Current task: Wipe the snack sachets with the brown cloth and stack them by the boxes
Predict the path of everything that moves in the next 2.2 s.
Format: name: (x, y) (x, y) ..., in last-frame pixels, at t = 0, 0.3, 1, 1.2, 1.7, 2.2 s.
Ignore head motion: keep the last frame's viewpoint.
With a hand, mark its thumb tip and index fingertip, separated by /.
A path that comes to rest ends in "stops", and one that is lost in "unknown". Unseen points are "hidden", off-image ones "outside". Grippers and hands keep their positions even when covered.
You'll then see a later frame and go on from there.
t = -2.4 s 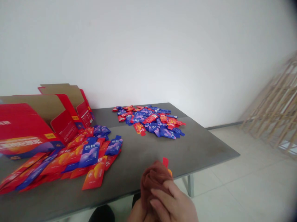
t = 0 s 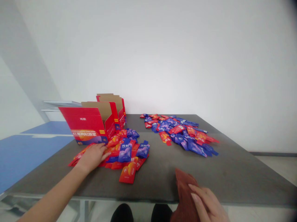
brown cloth: (186, 197) (193, 199) (197, 190) (192, 191) (191, 188) (191, 187)
red-orange snack sachet: (165, 138) (165, 138) (165, 138) (165, 138) (166, 137) (166, 145)
left hand: (112, 149)/(110, 150) (129, 179)/(133, 161) (133, 171)/(136, 157) (133, 171)/(136, 157) (165, 152)/(166, 142) (172, 165)/(170, 154)
right hand: (193, 195)/(188, 188) (202, 193)/(197, 186) (202, 172)/(200, 170) (193, 169)/(193, 168) stops

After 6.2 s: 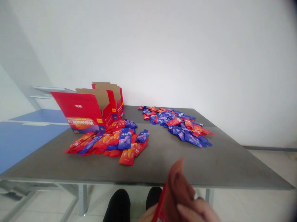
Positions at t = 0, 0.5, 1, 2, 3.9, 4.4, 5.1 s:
brown cloth: hidden hidden hidden (167, 171) hidden hidden (164, 160)
blue-purple snack sachet: hidden hidden hidden (175, 166) (163, 192) (119, 134) (120, 134)

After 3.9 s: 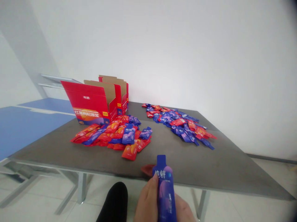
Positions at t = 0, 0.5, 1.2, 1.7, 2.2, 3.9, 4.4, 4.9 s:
brown cloth: hidden hidden (166, 158) (165, 153) (165, 153) hidden hidden (176, 184)
blue-purple snack sachet: (165, 190) (125, 129) stops
blue-purple snack sachet: hidden hidden hidden (192, 135) (146, 167) (163, 185) (115, 123) (120, 123)
left hand: (155, 182)/(158, 177) (120, 123)/(123, 125) (153, 164)/(159, 151) (156, 175)/(166, 163) (144, 161)/(150, 155) (156, 183)/(156, 172) (116, 122)/(114, 121) (121, 126)/(117, 119)

